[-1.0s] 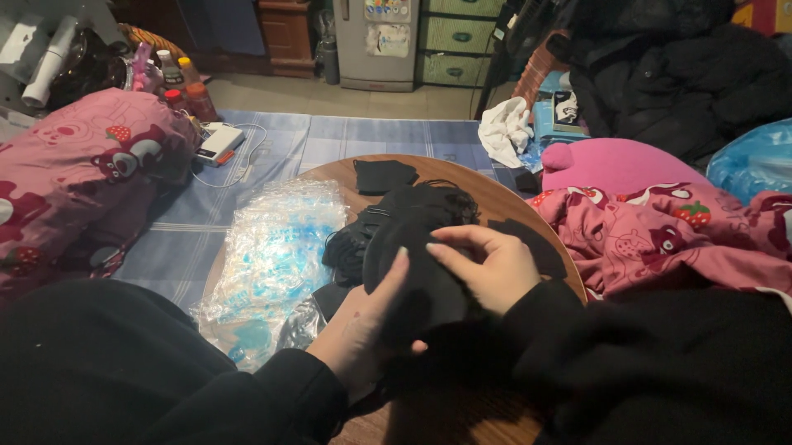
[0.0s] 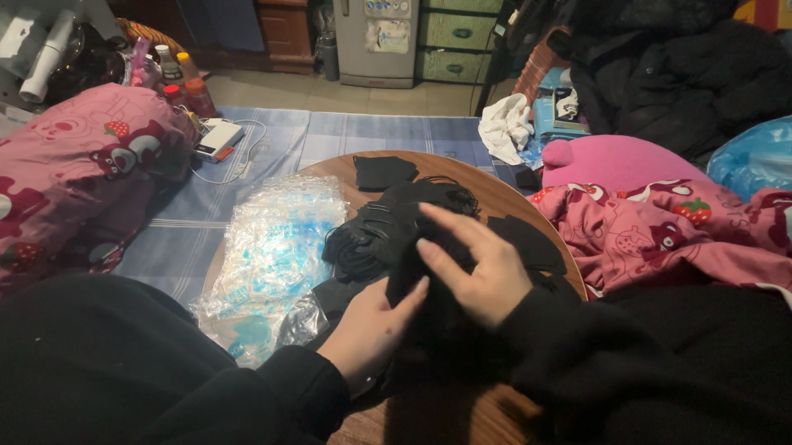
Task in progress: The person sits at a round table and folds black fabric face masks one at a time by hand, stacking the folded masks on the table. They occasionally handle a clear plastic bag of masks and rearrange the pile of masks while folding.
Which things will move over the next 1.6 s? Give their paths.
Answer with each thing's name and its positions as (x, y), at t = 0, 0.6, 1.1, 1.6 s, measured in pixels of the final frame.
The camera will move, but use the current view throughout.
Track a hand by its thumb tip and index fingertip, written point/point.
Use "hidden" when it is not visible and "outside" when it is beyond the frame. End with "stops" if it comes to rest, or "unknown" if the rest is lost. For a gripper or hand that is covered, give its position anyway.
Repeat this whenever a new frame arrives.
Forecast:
stack of black face masks: (427, 269) (387, 259) (323, 235) (331, 244)
left hand: (420, 284)/(430, 297) (388, 234)/(389, 279) (315, 195)/(335, 240) (311, 211)/(326, 252)
right hand: (428, 256)/(424, 215) (428, 266)/(432, 224) (420, 264)/(412, 245) (411, 273)/(432, 236)

